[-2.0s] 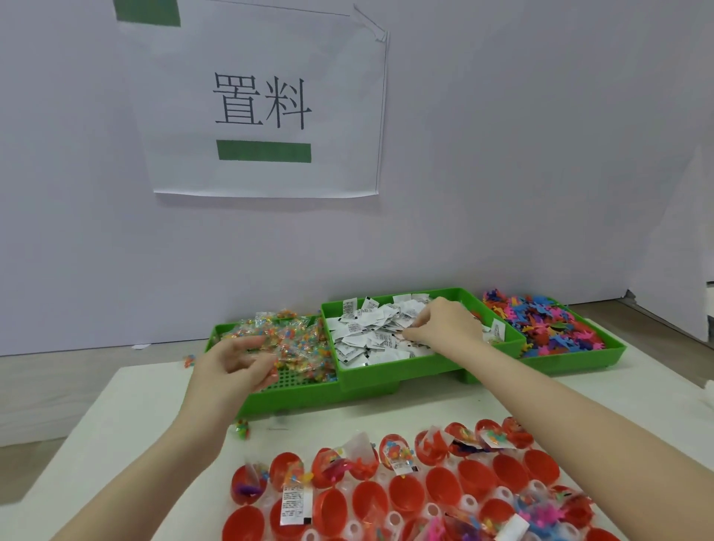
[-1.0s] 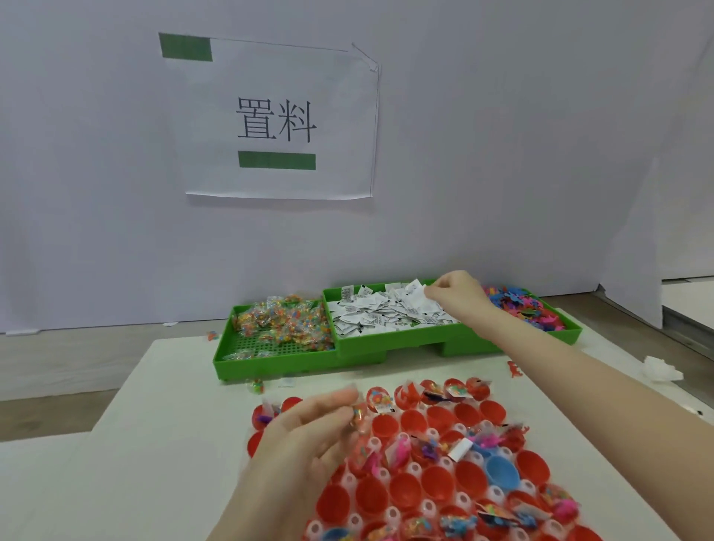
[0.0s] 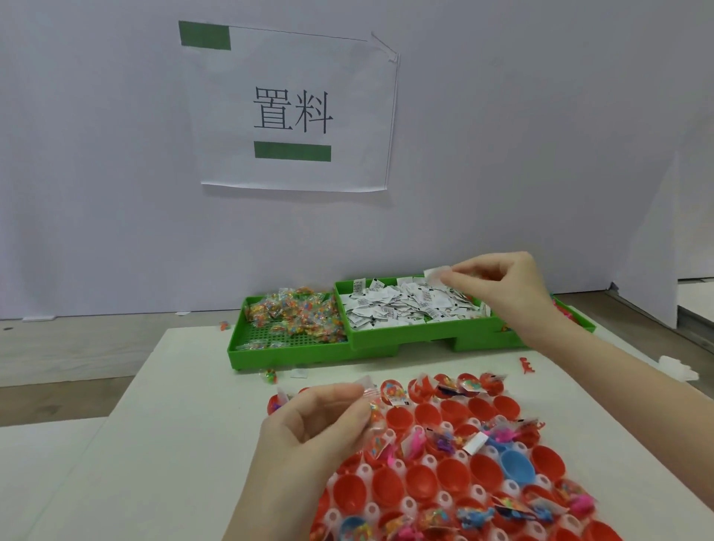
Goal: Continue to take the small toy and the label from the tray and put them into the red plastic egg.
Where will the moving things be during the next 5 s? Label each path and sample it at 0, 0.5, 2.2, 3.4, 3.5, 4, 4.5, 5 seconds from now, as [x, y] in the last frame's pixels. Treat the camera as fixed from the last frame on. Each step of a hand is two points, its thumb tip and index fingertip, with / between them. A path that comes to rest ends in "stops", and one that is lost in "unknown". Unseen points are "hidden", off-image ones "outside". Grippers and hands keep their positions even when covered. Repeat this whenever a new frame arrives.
clear candy packet: [371, 411] outside outside outside outside outside outside hidden
white printed label: [436, 277] outside outside hidden hidden hidden hidden hidden
left hand: [370, 407]/[380, 396] outside/[582, 479] outside outside outside outside [283, 352]/[287, 361] [304, 319]/[297, 322]
right hand: [434, 273]/[438, 277] [598, 537]/[563, 505] outside outside outside outside/[587, 537] [582, 435]/[566, 409] [512, 322]/[516, 321]

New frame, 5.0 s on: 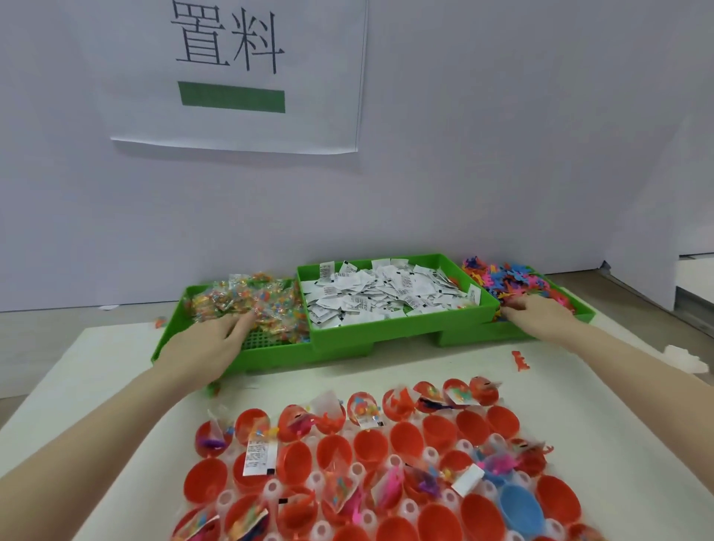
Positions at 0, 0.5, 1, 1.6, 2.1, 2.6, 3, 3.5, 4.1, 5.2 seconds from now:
clear candy packet: hidden hidden hidden hidden [228, 285] [348, 514] hidden hidden hidden hidden
white printed label: hidden hidden hidden [419, 292] [415, 254] [382, 517] hidden hidden hidden hidden
left hand: [253, 309]/[248, 312] [239, 329]/[240, 328] [226, 330]/[235, 312] [229, 326]/[234, 310] [226, 286]/[212, 269] outside/[379, 514] unknown
right hand: [498, 305]/[502, 303] [499, 302]/[503, 300] [488, 268]/[481, 273] [413, 290]/[425, 296] [413, 245]/[421, 256] unknown

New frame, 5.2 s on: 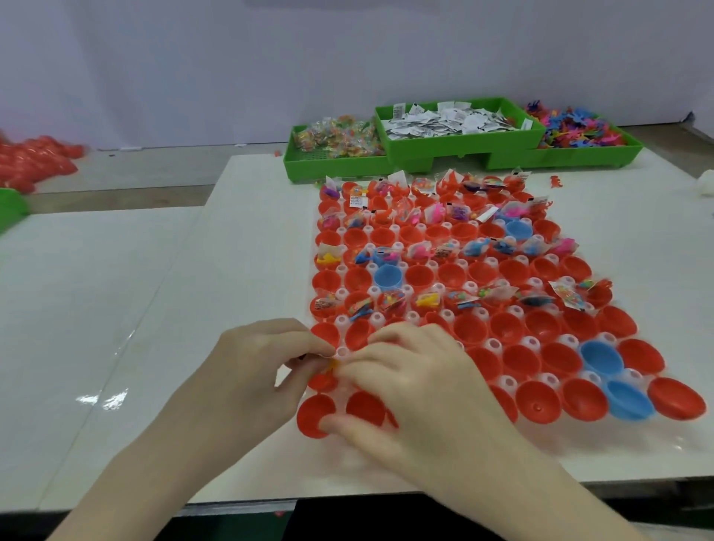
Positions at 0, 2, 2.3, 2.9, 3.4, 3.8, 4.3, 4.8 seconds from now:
clear candy packet: hidden hidden hidden hidden hidden hidden [356, 143] [345, 133]
right hand: [320, 423]/[333, 394] [333, 422]/[337, 409] unknown

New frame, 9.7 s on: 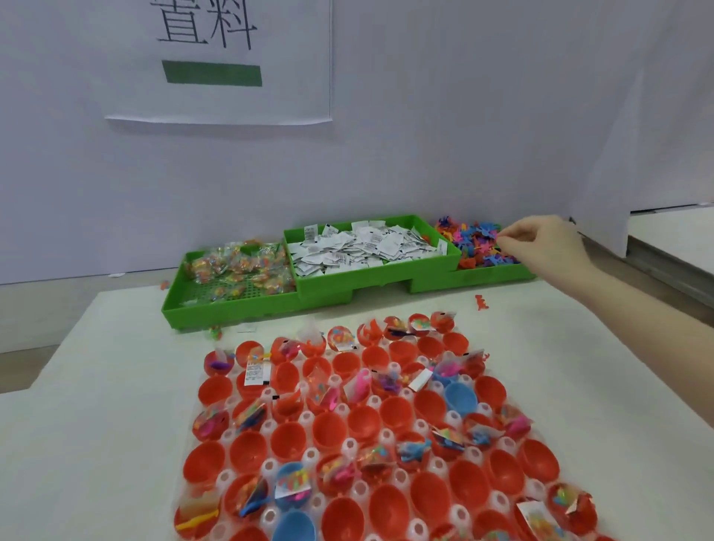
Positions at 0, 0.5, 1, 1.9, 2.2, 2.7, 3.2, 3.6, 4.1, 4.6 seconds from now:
clear candy packet: hidden hidden hidden [251, 260] [230, 253] [252, 266] [265, 258] [264, 265] [273, 270] [281, 272]
white printed label: hidden hidden hidden hidden hidden hidden hidden [372, 240] [378, 220] [381, 210]

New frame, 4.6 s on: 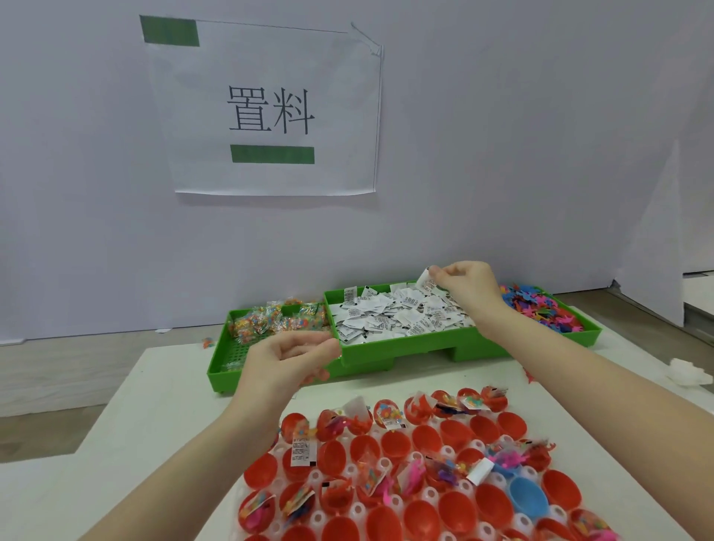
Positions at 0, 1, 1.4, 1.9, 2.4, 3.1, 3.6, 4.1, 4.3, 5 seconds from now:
clear candy packet: [331, 350] hidden hidden hidden hidden outside hidden hidden hidden hidden
white printed label: [425, 280] outside hidden hidden hidden outside hidden hidden hidden hidden
left hand: [343, 341]/[336, 336] outside unknown
right hand: [427, 262]/[429, 277] outside/[487, 468] unknown

